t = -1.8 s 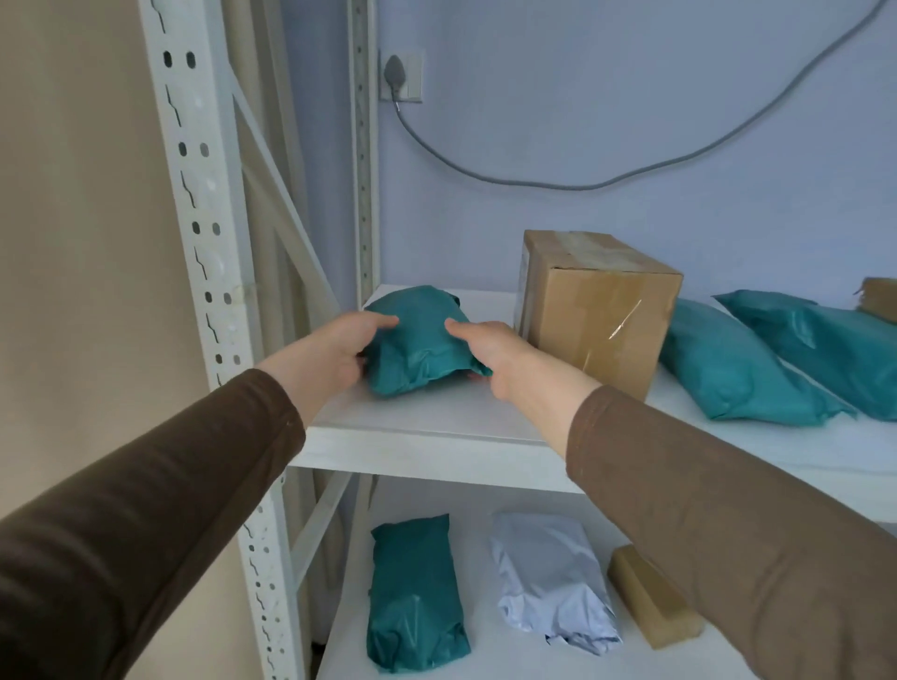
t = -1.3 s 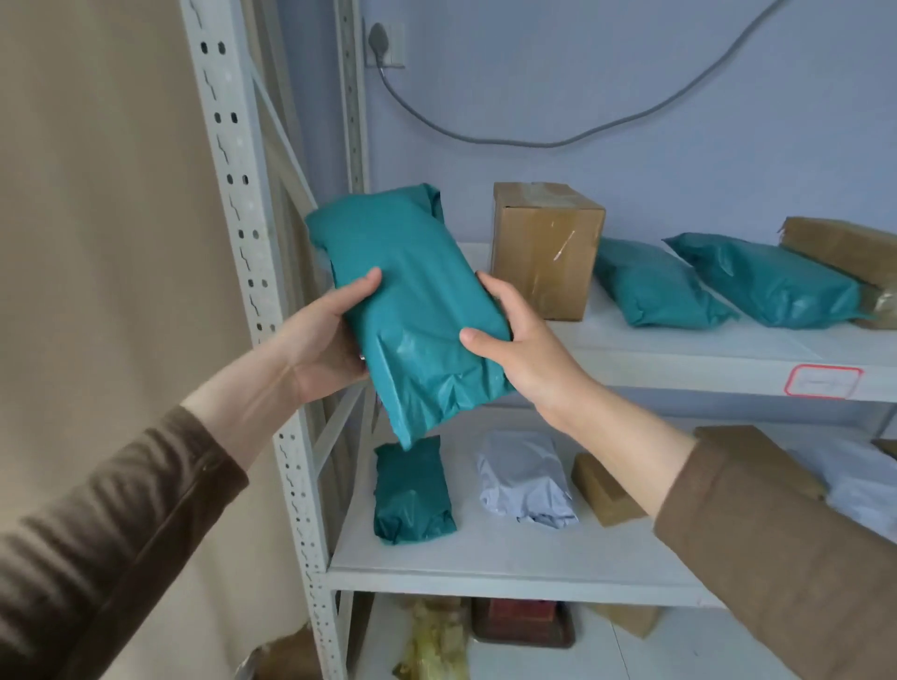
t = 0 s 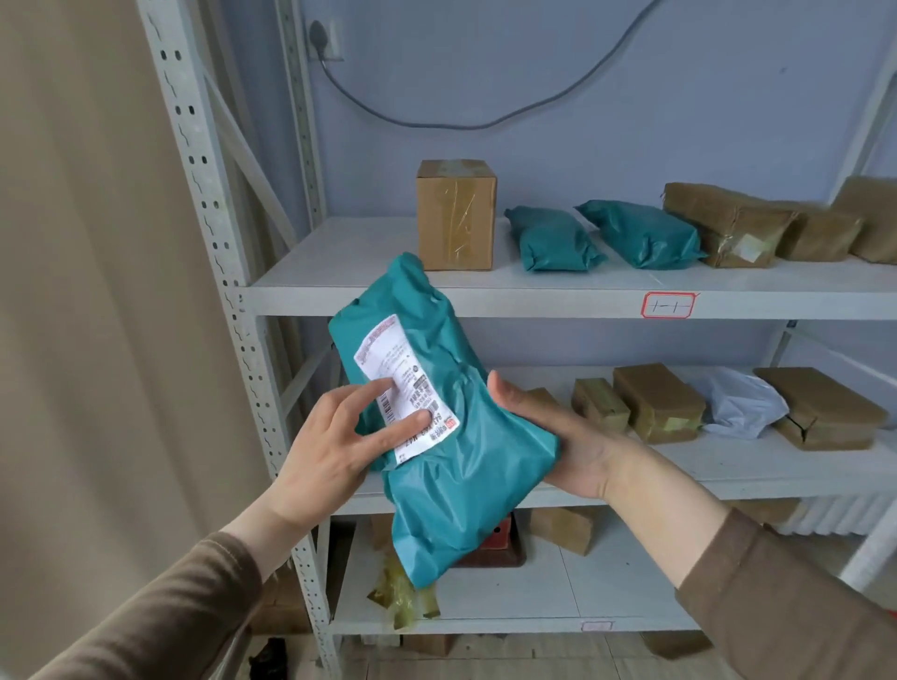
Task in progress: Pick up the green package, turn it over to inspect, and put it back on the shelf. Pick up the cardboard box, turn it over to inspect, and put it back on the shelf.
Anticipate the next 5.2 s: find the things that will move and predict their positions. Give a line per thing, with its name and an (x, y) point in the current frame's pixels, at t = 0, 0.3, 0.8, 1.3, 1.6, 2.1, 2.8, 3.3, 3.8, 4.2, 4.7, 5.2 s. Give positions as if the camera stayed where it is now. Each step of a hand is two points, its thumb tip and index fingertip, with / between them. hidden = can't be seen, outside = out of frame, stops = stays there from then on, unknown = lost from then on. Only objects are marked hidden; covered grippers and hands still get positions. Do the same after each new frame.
green plastic mailer package: (437, 416) (433, 365) (366, 281) (338, 212) (340, 235) stops
large cardboard box: (457, 215) (457, 215) (457, 215) (457, 215) (457, 215) (457, 215) (458, 195) (491, 363) (518, 457) (450, 471) (483, 485) (519, 406)
left hand: (384, 422)/(417, 401) (369, 393)/(364, 336) (355, 317)/(325, 283) (332, 233)/(325, 220) (331, 241)/(314, 231) (388, 160)/(378, 153) (429, 179)/(433, 175) (484, 481)/(462, 385) (489, 547)/(462, 453) (428, 559)/(448, 517) (419, 497)/(455, 496) (474, 486)/(465, 425)
right hand: (489, 391)/(442, 396) (460, 418)/(452, 391) (384, 308)/(398, 279) (366, 248)/(367, 225) (367, 250)/(365, 230) (441, 162)/(459, 132) (491, 187)/(488, 199) (596, 441)/(563, 418) (635, 544)/(586, 520) (483, 615)/(515, 499) (551, 463)/(539, 469) (613, 493)/(596, 477)

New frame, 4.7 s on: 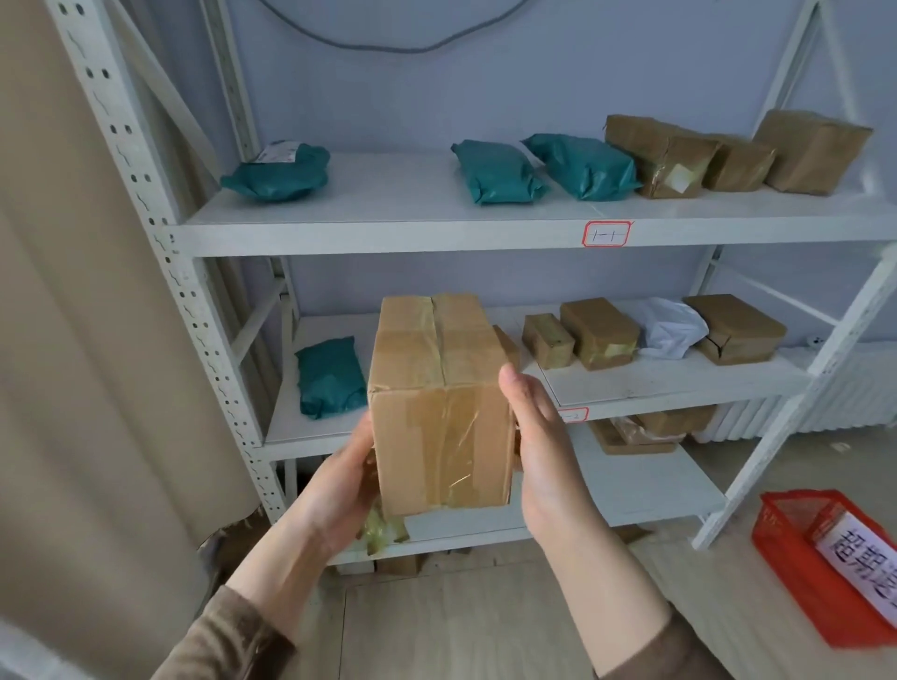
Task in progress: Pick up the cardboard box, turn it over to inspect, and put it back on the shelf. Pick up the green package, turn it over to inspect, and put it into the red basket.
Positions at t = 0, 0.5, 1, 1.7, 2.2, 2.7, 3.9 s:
large cardboard box: (440, 400) (470, 326) (424, 183) (394, 152) (384, 155) stops
green plastic mailer package: (498, 172) (498, 172) (498, 172) (498, 172) (498, 172) (510, 166) (587, 219)
left hand: (380, 414)/(414, 412) (430, 390)/(419, 341) (381, 202)/(375, 210) (364, 106)/(357, 128) (439, 73)/(432, 41) (499, 154)/(491, 165) (604, 290)/(573, 226)
right hand: (498, 362)/(489, 374) (555, 396)/(540, 383) (520, 207)/(506, 211) (425, 137)/(432, 152) (503, 114)/(519, 104) (526, 166)/(521, 169) (596, 247)/(586, 230)

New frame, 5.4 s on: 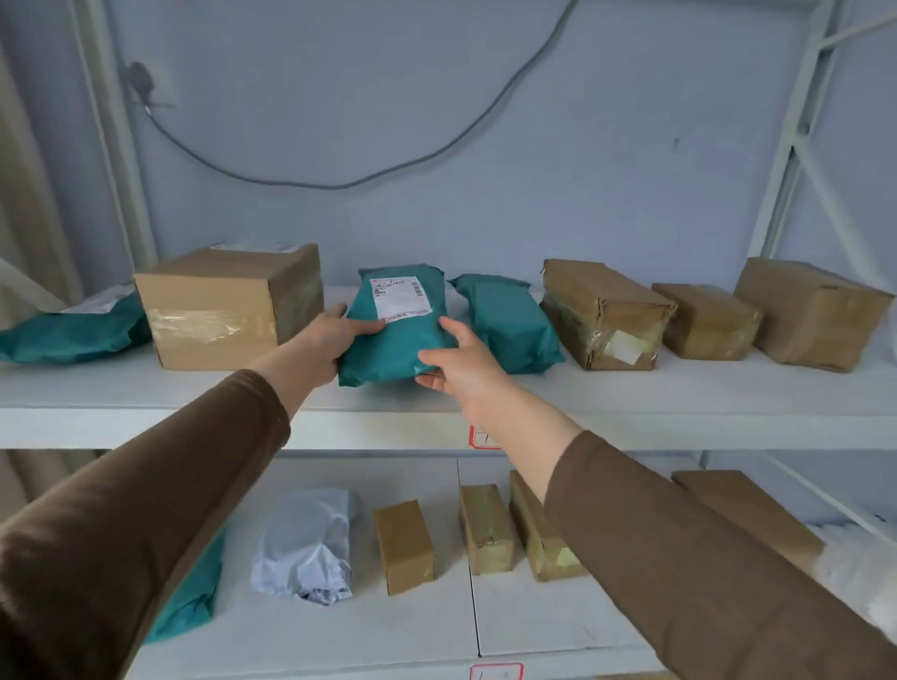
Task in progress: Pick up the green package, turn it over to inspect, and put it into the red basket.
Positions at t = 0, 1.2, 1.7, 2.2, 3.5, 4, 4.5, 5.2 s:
long green plastic mailer package: (507, 321) (504, 323) (565, 312) (713, 500) (818, 555) outside outside outside
left hand: (389, 325)/(372, 313) (510, 315)/(507, 317) (561, 403)/(546, 366) outside/(712, 556) outside/(770, 606) outside outside outside
right hand: (418, 361)/(437, 323) (519, 316)/(516, 320) (620, 430)/(633, 369) outside/(766, 566) outside/(887, 649) outside outside outside

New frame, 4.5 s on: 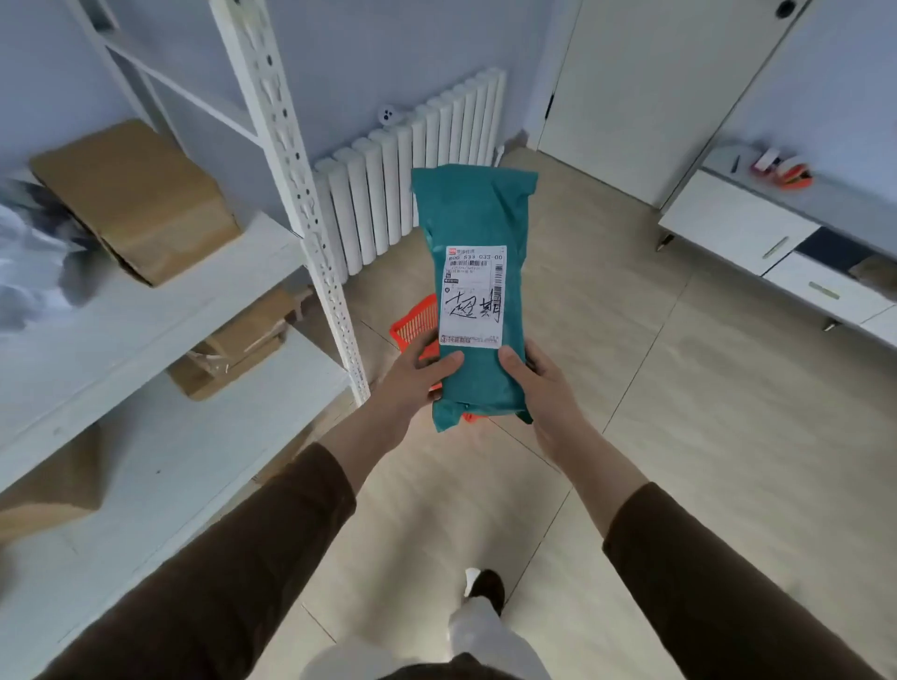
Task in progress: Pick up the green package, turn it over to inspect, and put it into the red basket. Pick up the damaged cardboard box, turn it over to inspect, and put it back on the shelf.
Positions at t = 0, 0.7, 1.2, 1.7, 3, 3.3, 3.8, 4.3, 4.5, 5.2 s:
long green plastic mailer package: (474, 292) (492, 244) (472, 285) (432, 332) (428, 345) stops
left hand: (463, 354)/(451, 324) (494, 279)/(481, 274) (489, 313)/(472, 309) (449, 355)/(442, 356) (445, 345)/(450, 359) (422, 301)/(421, 310) (286, 151)/(280, 162) unknown
right hand: (498, 346)/(496, 331) (513, 263)/(505, 265) (495, 304)/(489, 303) (456, 349)/(450, 348) (452, 333)/(455, 329) (442, 282)/(438, 283) (337, 141)/(307, 126) outside unknown

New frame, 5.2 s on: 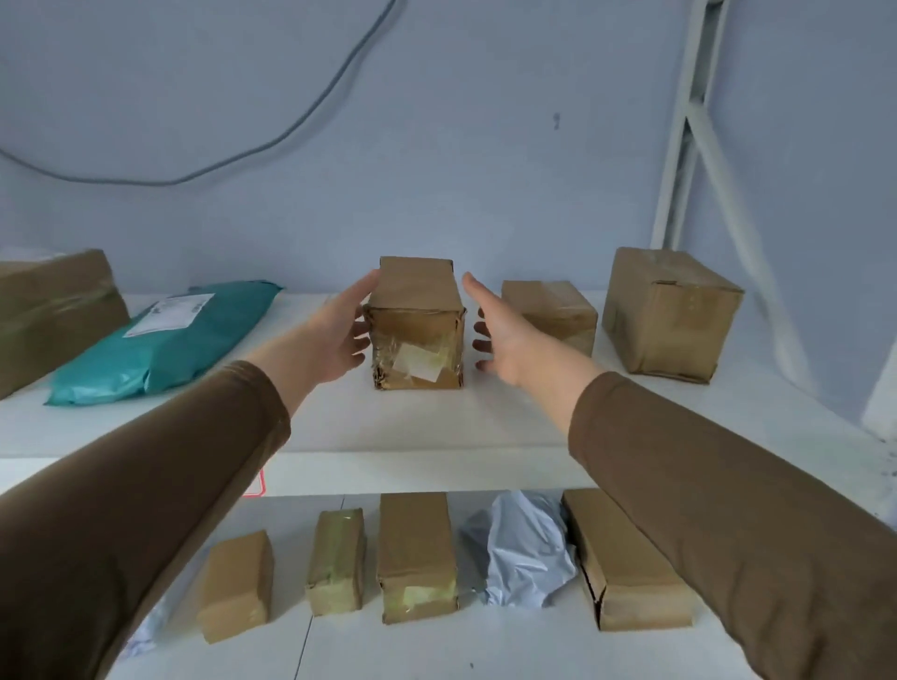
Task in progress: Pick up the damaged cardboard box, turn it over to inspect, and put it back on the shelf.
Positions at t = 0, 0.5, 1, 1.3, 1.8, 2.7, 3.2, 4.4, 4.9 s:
damaged cardboard box: (416, 322) (423, 317) (537, 465) (587, 531) (638, 608) (553, 567) (494, 606) (425, 449) (334, 337)
left hand: (385, 274)/(389, 311) (372, 256)/(406, 292) (451, 444)/(499, 459) outside/(515, 545) outside/(542, 650) outside/(487, 643) (413, 668)/outside (374, 534)/(364, 481) (290, 320)/(310, 324)
right hand: (455, 270)/(468, 304) (454, 273)/(443, 314) (659, 451)/(575, 442) (749, 647)/(632, 569) outside/(696, 649) outside/(719, 601) outside/(592, 651) (491, 630)/(508, 479) (355, 321)/(355, 318)

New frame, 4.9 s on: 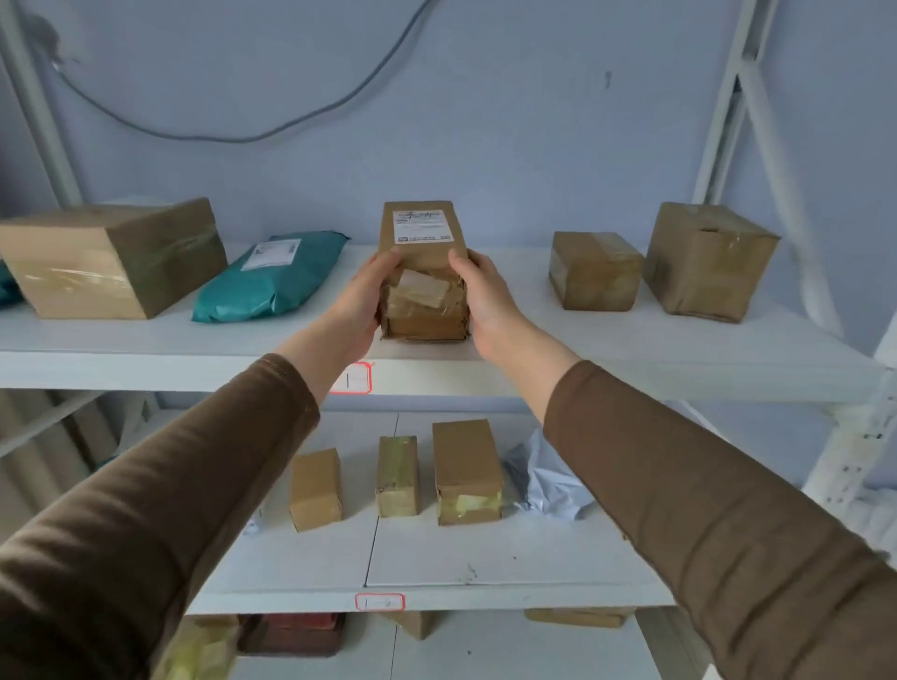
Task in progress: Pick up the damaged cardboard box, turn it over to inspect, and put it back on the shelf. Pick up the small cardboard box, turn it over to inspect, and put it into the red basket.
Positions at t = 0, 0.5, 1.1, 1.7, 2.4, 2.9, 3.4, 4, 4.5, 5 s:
damaged cardboard box: (423, 271) (411, 261) (411, 261) (398, 267) stops
small cardboard box: (596, 271) (596, 271) (596, 271) (596, 271) (596, 271) (593, 272) (601, 258) (604, 436) (649, 470) (718, 484)
left hand: (399, 251)/(413, 256) (398, 214)/(375, 187) (550, 256)/(535, 226) (380, 250)/(374, 240) (425, 206)/(411, 163) (592, 238)/(565, 247) (605, 257)/(582, 258) (579, 464)/(587, 456) (611, 497)/(619, 479) (698, 553)/(695, 485)
right hand: (449, 254)/(444, 254) (452, 237)/(467, 224) (631, 259)/(641, 235) (421, 236)/(415, 250) (471, 219)/(484, 207) (627, 239)/(644, 241) (642, 247)/(636, 253) (733, 487)/(692, 432) (783, 565)/(771, 476) (885, 512)/(788, 485)

